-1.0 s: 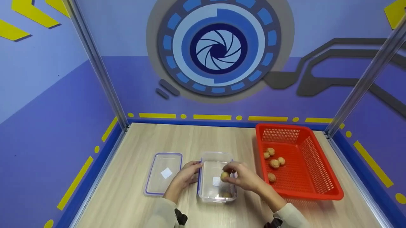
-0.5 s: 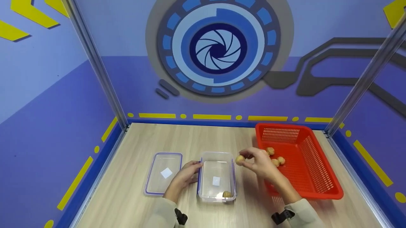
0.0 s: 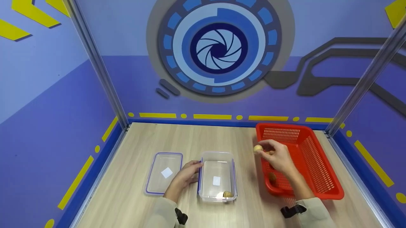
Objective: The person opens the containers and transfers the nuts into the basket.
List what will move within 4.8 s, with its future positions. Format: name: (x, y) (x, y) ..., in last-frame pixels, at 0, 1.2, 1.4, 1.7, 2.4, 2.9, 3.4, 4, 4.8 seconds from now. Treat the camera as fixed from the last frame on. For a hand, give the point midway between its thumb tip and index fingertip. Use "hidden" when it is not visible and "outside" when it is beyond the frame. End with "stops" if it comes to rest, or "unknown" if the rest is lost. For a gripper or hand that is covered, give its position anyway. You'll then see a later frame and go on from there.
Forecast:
walnut: (258, 149) (270, 155) (270, 155) (270, 167) stops
right hand: (259, 150) (272, 154) (273, 154) (273, 153) (244, 159) (228, 176) (224, 188) (224, 192) (222, 188)

